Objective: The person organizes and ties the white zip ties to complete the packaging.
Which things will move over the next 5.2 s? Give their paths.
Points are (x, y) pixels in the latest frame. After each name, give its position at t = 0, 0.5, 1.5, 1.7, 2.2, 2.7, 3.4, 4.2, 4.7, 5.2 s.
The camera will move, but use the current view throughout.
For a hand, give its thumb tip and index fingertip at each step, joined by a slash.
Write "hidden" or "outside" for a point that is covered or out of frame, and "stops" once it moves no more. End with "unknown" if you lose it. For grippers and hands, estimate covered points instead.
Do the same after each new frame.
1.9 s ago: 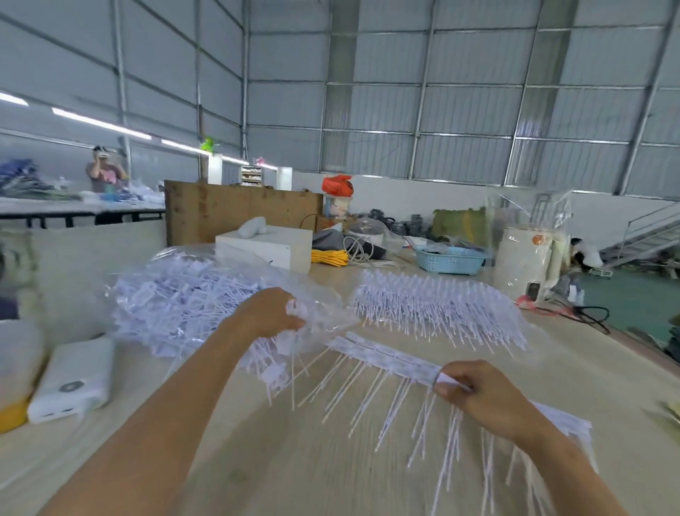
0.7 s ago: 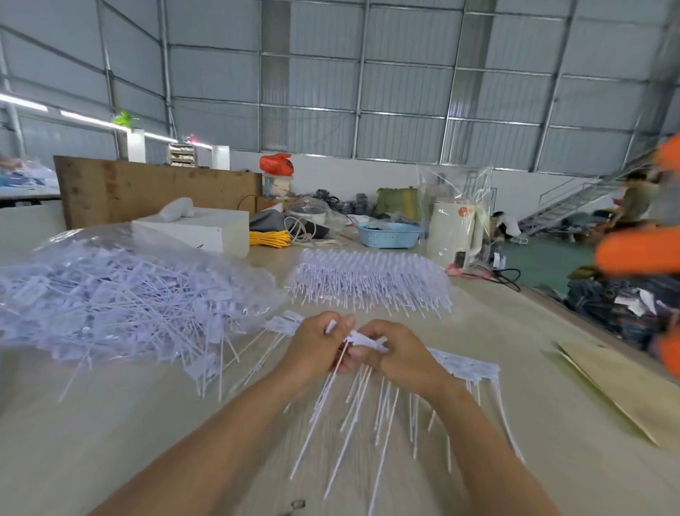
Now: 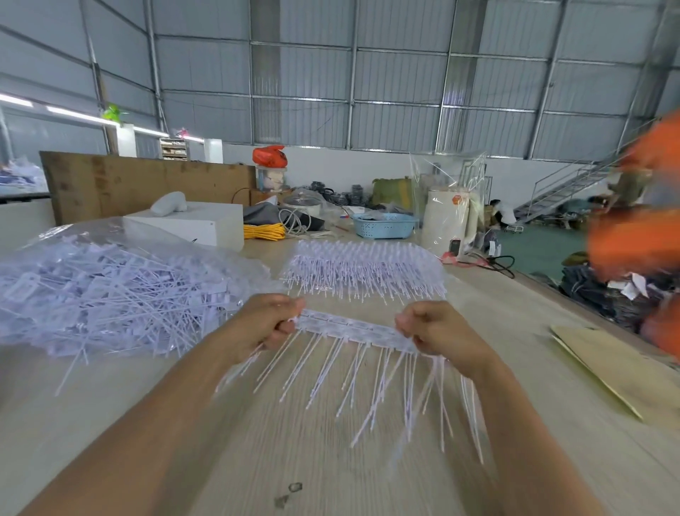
short strip of white zip ties: (409, 346) (345, 339) (335, 329) (328, 333) hidden hidden hidden hidden hidden hidden
strip of white zip ties: (367, 346) (367, 346) (367, 346) (367, 346) (367, 346) (367, 346) (367, 346) (367, 346) (367, 346) (408, 377)
left hand: (307, 303)/(305, 314) (330, 297)/(340, 317) (345, 278)/(355, 328) (354, 335)/(353, 343) (181, 282)/(203, 263) (195, 289)/(205, 269) (193, 280)/(217, 257) (191, 312)/(208, 304) (311, 337)/(311, 346) (313, 343)/(300, 345)
right hand: (393, 322)/(402, 339) (339, 331)/(345, 308) (335, 310)/(336, 329) (331, 312)/(330, 325) (328, 346)/(344, 326) (358, 385)/(355, 350) (271, 346)/(255, 351) (351, 336)/(351, 316) (409, 387)/(391, 355) (309, 363)/(317, 357)

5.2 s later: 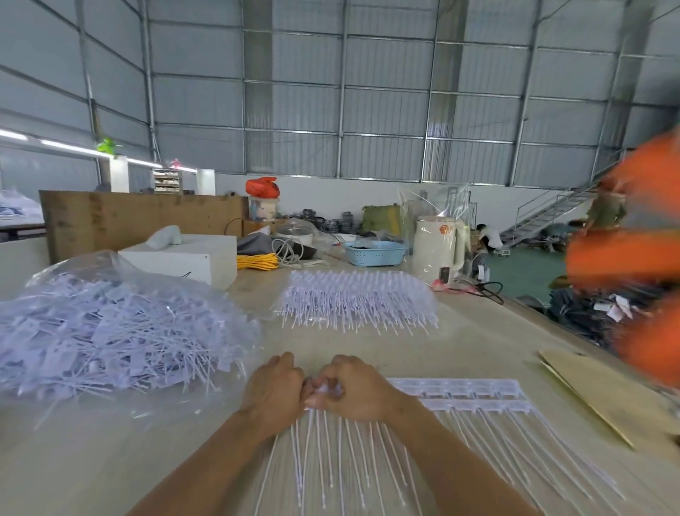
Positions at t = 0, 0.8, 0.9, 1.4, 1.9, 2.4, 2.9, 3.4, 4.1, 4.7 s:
strip of white zip ties: (404, 410) (419, 408) (419, 407) (439, 396) (432, 415) (411, 408) (427, 406) (425, 406) (423, 406) (419, 411)
left hand: (309, 377)/(295, 379) (317, 342)/(311, 372) (320, 343)/(316, 370) (292, 314)/(302, 349) (329, 330)/(334, 358) (333, 353)/(328, 375) (208, 358)/(210, 354) (248, 351)/(230, 323) (341, 337)/(339, 371) (330, 338)/(322, 379)
right hand: (306, 398)/(313, 392) (311, 365)/(314, 381) (311, 367)/(309, 378) (344, 332)/(344, 349) (333, 326)/(321, 337) (320, 363)/(344, 390) (321, 359)/(336, 391) (320, 362)/(333, 394) (331, 380)/(328, 353) (325, 364)/(336, 385)

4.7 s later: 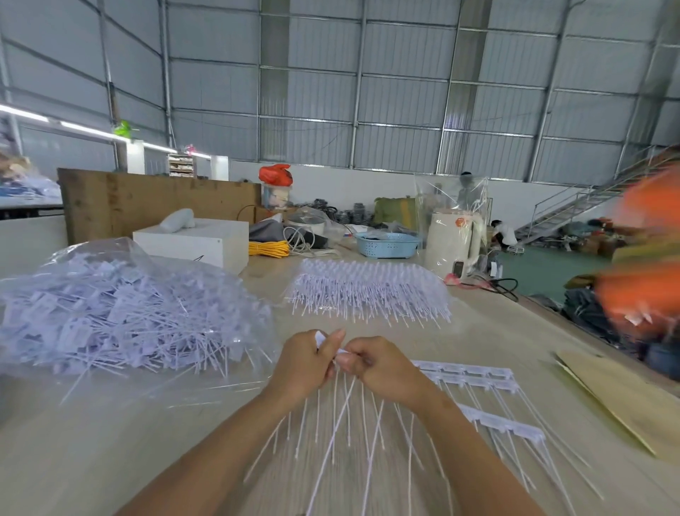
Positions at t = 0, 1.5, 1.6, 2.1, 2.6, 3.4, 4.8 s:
strip of white zip ties: (430, 404) (406, 387) (407, 388) (418, 389) (417, 389) (402, 394) (401, 387)
left hand: (341, 327)/(333, 367) (346, 329)/(332, 351) (346, 338)/(324, 354) (196, 327)/(217, 308) (199, 320)/(194, 301) (333, 331)/(344, 347) (338, 332)/(349, 343)
right hand: (336, 353)/(346, 374) (334, 360)/(336, 368) (339, 369)/(350, 377) (348, 361)/(354, 372) (345, 357)/(353, 371) (344, 351)/(351, 365) (327, 358)/(339, 331)

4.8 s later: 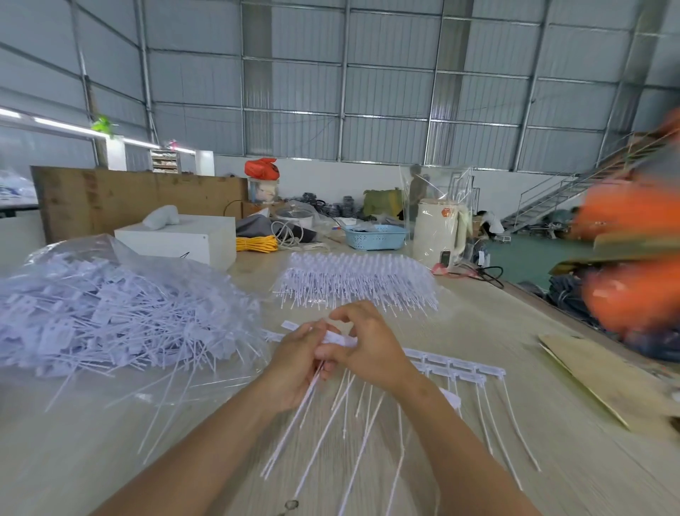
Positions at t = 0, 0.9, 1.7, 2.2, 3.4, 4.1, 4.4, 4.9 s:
strip of white zip ties: (388, 375) (406, 374) (389, 371) (371, 364) (362, 368) (364, 363) (391, 373) (371, 367)
left hand: (325, 323)/(337, 334) (245, 333)/(225, 339) (197, 314)/(204, 310) (329, 329)/(339, 349) (330, 306)/(350, 354) (337, 317)/(336, 343) (294, 341)/(266, 358) (177, 310)/(194, 266)
right hand: (315, 349)/(326, 323) (352, 349)/(365, 366) (339, 352)/(348, 358) (328, 356)/(342, 328) (338, 362)/(321, 353) (331, 344)/(341, 364) (356, 366)/(377, 377) (340, 355)/(360, 367)

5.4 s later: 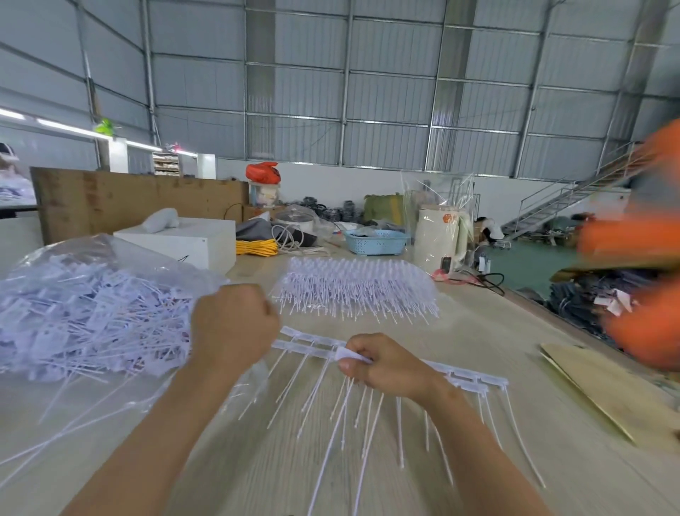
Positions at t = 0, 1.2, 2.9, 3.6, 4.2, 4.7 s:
strip of white zip ties: (361, 372) (398, 351) hidden hidden hidden hidden
strip of white zip ties: (367, 368) (367, 368) (367, 368) (366, 373) (414, 394) (423, 400)
left hand: (257, 296)/(259, 307) (295, 319)/(295, 331) (111, 328)/(108, 324) (184, 300)/(198, 284) (297, 376)/(290, 385) (317, 324)/(317, 352)
right hand: (337, 360)/(351, 370) (373, 337)/(385, 351) (345, 387)/(357, 370) (365, 404)/(352, 368) (398, 356)/(394, 356) (316, 343)/(322, 358)

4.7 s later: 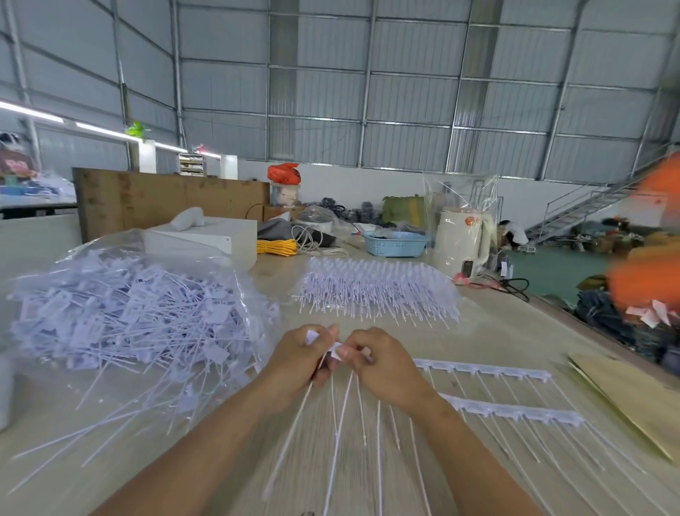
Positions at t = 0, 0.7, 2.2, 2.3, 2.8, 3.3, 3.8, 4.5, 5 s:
strip of white zip ties: (446, 404) (476, 411) (446, 403) (448, 404) (449, 408) (440, 406) (435, 403) (429, 402) (421, 395)
left hand: (338, 324)/(337, 352) (318, 311)/(317, 344) (183, 316)/(195, 270) (187, 320)/(189, 269) (343, 300)/(335, 303) (342, 328)/(348, 342) (345, 325)/(340, 357) (350, 329)/(350, 355) (357, 339)/(341, 362)
right hand: (337, 343)/(342, 358) (363, 330)/(370, 350) (341, 372)/(364, 385) (338, 373)/(363, 384) (346, 360)/(344, 345) (349, 357)/(354, 368) (346, 361)/(363, 375) (339, 359)/(340, 333) (351, 369)/(356, 382)

